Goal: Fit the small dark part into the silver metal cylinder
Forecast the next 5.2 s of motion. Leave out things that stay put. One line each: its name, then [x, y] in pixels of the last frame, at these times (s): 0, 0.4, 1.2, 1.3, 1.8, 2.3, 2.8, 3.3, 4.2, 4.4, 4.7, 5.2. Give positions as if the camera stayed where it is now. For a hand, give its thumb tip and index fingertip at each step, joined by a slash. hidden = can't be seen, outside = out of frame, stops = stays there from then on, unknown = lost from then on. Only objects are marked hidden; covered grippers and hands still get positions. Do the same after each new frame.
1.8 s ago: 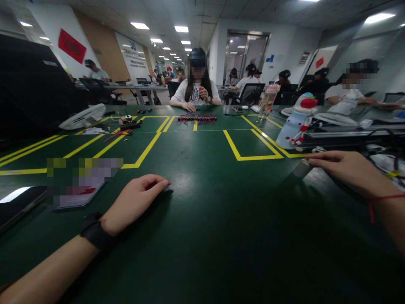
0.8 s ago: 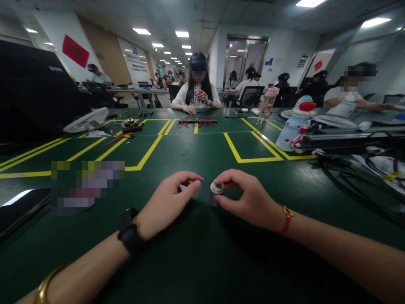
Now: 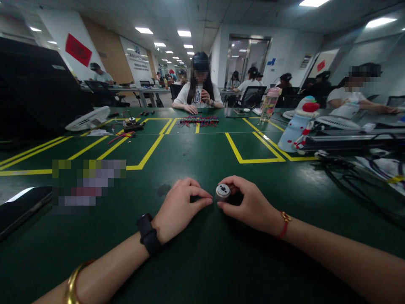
silver metal cylinder: [222, 194] [281, 167] [307, 172] [307, 172] [307, 172] [307, 172] [307, 172] [276, 172] [221, 197] [222, 197] [230, 193] [306, 171]
small dark part: [212, 200] [211, 203] [275, 175] [283, 172] [316, 157] hidden hidden hidden [222, 183] [211, 202] stops
left hand: [211, 199]/[212, 200] [175, 182]/[177, 184] [173, 183]/[174, 187] [173, 184]/[173, 187] [171, 184]/[172, 186] [171, 183]/[172, 187] [170, 183]/[171, 187] [172, 183]/[172, 187] [220, 185]/[220, 184] [213, 199]/[213, 198] [211, 200]/[208, 191] [169, 183]/[171, 187]
right hand: [222, 204]/[220, 189] [278, 170]/[282, 160] [221, 196]/[219, 194] [245, 178]/[243, 178] [317, 162]/[319, 163] [313, 163]/[316, 164] [313, 167]/[315, 164] [279, 175]/[282, 164] [222, 209]/[222, 182] [223, 208]/[221, 184] [230, 200]/[228, 183] [293, 163]/[309, 157]

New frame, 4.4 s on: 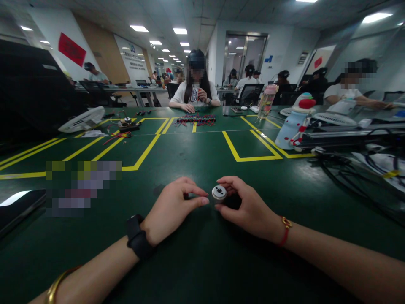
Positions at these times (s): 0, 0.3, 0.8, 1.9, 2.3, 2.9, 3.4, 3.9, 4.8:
silver metal cylinder: [219, 196] [227, 192] [303, 168] [307, 168] [307, 168] [307, 168] [308, 167] [228, 189] [220, 195]
small dark part: [208, 202] [209, 204] [209, 204] [290, 165] [314, 153] [314, 154] [280, 164] [231, 179] [209, 188]
left hand: [210, 198]/[210, 197] [208, 199]/[205, 190] [165, 183]/[167, 187] [172, 190]/[173, 191] [171, 189]/[172, 191] [172, 189]/[172, 192] [171, 190]/[172, 192] [173, 190]/[174, 192] [210, 190]/[210, 189]
right hand: [220, 207]/[218, 183] [227, 199]/[225, 182] [290, 161]/[307, 154] [298, 152]/[299, 154] [315, 158]/[316, 158] [312, 159]/[319, 159] [307, 169]/[318, 161] [233, 195]/[231, 178] [222, 206]/[221, 181]

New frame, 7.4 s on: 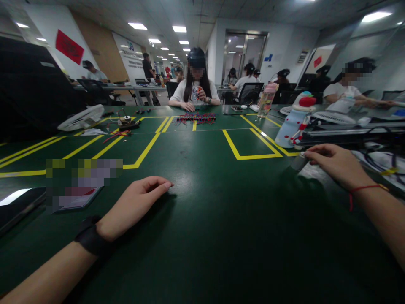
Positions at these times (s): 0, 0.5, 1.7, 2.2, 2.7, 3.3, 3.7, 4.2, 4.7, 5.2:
silver metal cylinder: [300, 162] [300, 162] [219, 196] [218, 196] [221, 194] [220, 194] [222, 195] [304, 167] stops
small dark part: hidden hidden hidden [218, 188] [215, 196] [212, 203] [211, 202] [211, 202] hidden hidden
left hand: [172, 184]/[173, 187] [173, 184]/[174, 188] [218, 189]/[222, 189] [218, 186]/[219, 190] [207, 195]/[207, 197] [211, 202]/[212, 201] [214, 203]/[213, 197] [155, 176]/[158, 177] [169, 182]/[170, 185] [169, 184]/[170, 187]
right hand: [305, 155]/[308, 153] [306, 154]/[308, 154] [217, 210]/[220, 182] [217, 210]/[217, 180] [222, 206]/[218, 187] [221, 206]/[218, 187] [222, 206]/[219, 187] [298, 162]/[309, 159] [209, 207]/[207, 205] [304, 153]/[307, 155]

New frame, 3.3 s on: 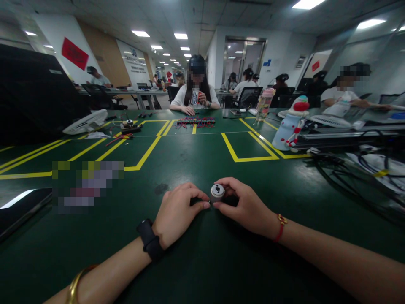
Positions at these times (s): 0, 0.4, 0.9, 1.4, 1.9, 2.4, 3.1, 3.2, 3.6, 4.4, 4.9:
silver metal cylinder: [217, 194] [219, 195] [299, 169] [300, 169] [300, 169] [300, 169] [300, 169] [300, 169] [295, 167] [217, 196] [219, 193]
small dark part: [209, 203] [209, 202] [208, 203] hidden hidden hidden [306, 157] [301, 159] [280, 166] [216, 188] [212, 202]
left hand: [209, 202]/[209, 201] [211, 203]/[210, 197] [156, 177]/[158, 178] [168, 183]/[169, 186] [169, 185]/[169, 188] [169, 185]/[170, 188] [169, 186]/[169, 189] [169, 186]/[169, 190] [171, 186]/[171, 189] [213, 190]/[219, 188] [211, 202]/[211, 201]
right hand: [218, 205]/[215, 187] [218, 205]/[216, 187] [293, 164]/[303, 161] [207, 206]/[205, 205] [299, 155]/[302, 158] [306, 157]/[311, 158] [307, 161]/[308, 160] [302, 164]/[305, 160] [295, 162]/[302, 158] [217, 207]/[215, 185] [221, 204]/[219, 183]

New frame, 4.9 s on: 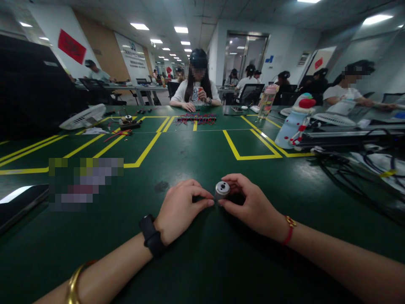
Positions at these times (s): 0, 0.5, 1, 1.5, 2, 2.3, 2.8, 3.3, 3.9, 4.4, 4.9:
silver metal cylinder: [221, 192] [292, 157] [295, 163] [295, 163] [295, 163] [295, 163] [295, 163] [293, 162] [216, 194] [215, 195] [221, 193]
small dark part: [214, 201] [213, 201] [213, 201] [264, 173] [301, 153] [300, 154] [299, 154] [270, 166] [217, 187] [216, 186] [208, 194]
left hand: [213, 201]/[213, 201] [171, 167]/[173, 174] [169, 168]/[169, 175] [169, 169]/[169, 175] [168, 170]/[170, 176] [169, 170]/[170, 176] [169, 170]/[170, 176] [170, 170]/[170, 176] [176, 171]/[176, 174] [214, 184]/[218, 187] [208, 192]/[208, 193]
right hand: [224, 204]/[221, 182] [282, 158]/[293, 151] [222, 199]/[218, 185] [301, 149]/[303, 150] [303, 151]/[306, 154] [301, 154]/[304, 155] [301, 156]/[301, 154] [289, 159]/[298, 155] [218, 204]/[215, 184] [216, 207]/[214, 179] [222, 203]/[218, 181]

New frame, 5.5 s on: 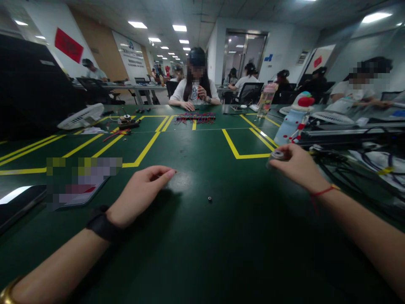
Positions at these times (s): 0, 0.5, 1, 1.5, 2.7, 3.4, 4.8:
silver metal cylinder: [275, 159] [292, 162] [292, 162] [292, 162] [291, 161] [213, 196] [288, 162]
small dark part: [209, 199] [209, 199] hidden hidden hidden [214, 189] [210, 198]
left hand: [177, 172]/[177, 174] [169, 170]/[169, 172] [170, 170]/[169, 173] [170, 170]/[169, 173] [170, 172]/[171, 175] [205, 184]/[212, 181] [168, 164]/[170, 172]
right hand: [270, 162]/[275, 154] [229, 190]/[225, 171] [266, 156]/[264, 155] [297, 151]/[297, 152] [290, 162]/[300, 155] [217, 207]/[215, 179] [278, 161]/[291, 153]

